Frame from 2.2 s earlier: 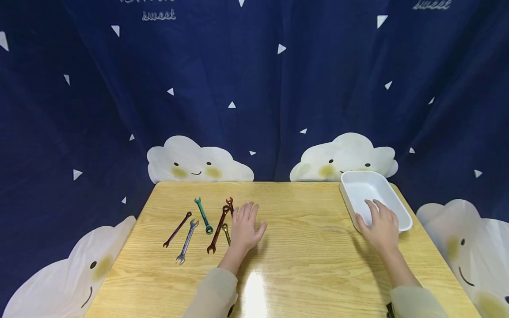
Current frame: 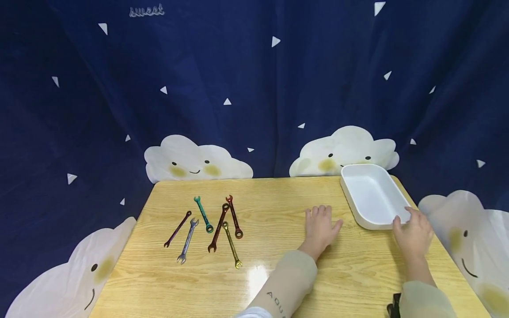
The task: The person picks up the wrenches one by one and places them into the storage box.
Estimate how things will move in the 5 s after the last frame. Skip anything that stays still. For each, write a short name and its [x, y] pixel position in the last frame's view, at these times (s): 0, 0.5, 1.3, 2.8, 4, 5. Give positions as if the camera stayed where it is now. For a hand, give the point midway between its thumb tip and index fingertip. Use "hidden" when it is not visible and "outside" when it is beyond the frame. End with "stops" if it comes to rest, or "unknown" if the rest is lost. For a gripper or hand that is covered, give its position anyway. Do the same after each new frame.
white plastic storage box: [375, 197] [375, 197] [375, 197] [376, 197] [372, 200] [359, 205]
left hand: [338, 213] [352, 219] [366, 227] unknown
right hand: [404, 212] [409, 214] [415, 215] [412, 218] [406, 222] [394, 223]

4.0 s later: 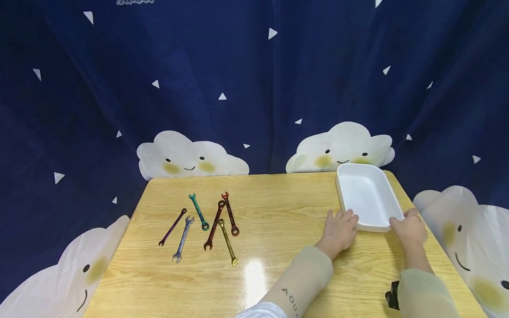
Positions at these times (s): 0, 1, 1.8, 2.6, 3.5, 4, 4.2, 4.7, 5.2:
white plastic storage box: [369, 197] [357, 202] [348, 204] [340, 204] [330, 205] [324, 206] [322, 207] [316, 208] [311, 210]
right hand: [402, 218] [390, 220] [381, 220] unknown

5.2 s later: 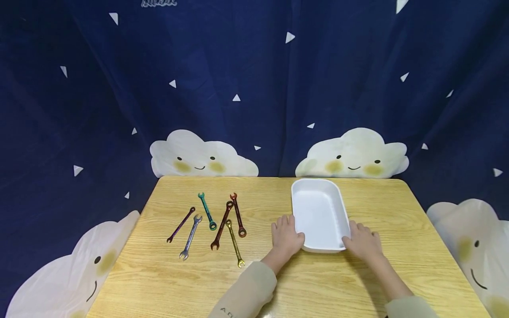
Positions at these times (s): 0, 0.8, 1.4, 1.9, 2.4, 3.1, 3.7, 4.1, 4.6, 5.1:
white plastic storage box: [320, 216] [313, 217] [306, 219] [300, 221] [295, 223] [292, 227] stops
left hand: [298, 228] [291, 230] [284, 231] [278, 233] [273, 237] [269, 241] stops
right hand: [349, 231] [342, 235] [335, 234] [329, 238] [325, 241] [322, 246] [322, 248] [322, 243] [319, 226] [319, 222]

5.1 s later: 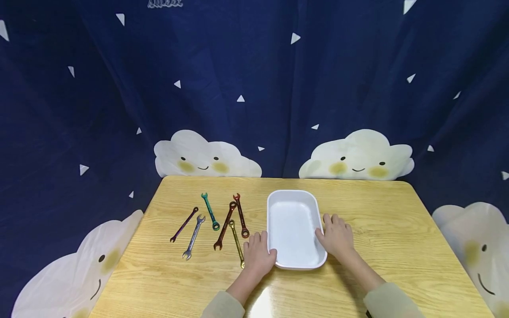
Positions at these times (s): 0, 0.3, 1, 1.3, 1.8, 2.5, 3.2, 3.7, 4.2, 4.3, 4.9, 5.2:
left hand: [272, 244] [272, 244] [271, 243] [271, 242] [271, 236] [254, 222] [247, 211] [246, 209] [240, 208] [239, 207] [243, 208] [244, 209]

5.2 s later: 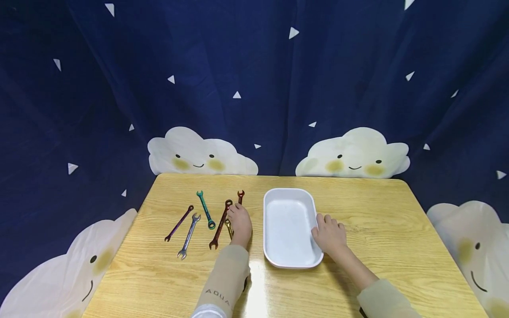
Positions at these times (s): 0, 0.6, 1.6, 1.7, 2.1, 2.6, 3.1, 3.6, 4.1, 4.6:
red combination wrench: [239, 213] [241, 213] [241, 212] [241, 212] [240, 212] [241, 210] [243, 204] [252, 200] [262, 199] [274, 200]
left hand: [241, 208] [242, 209] [242, 209] [242, 209] [241, 209] [242, 208] [245, 204] [254, 199] [265, 195] [276, 199]

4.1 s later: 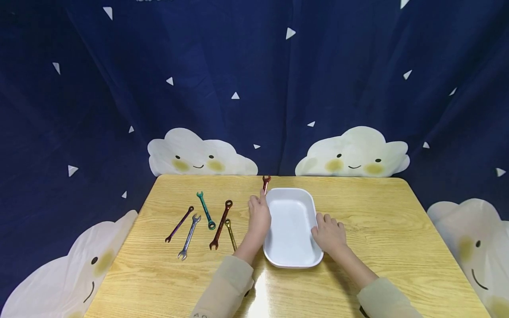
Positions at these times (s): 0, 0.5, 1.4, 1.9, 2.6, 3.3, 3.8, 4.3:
red combination wrench: [262, 199] [273, 200] [287, 213] [289, 221] [291, 225] [292, 229] stops
left hand: [264, 195] [275, 199] [289, 211] [291, 216] [293, 220] [295, 224] stops

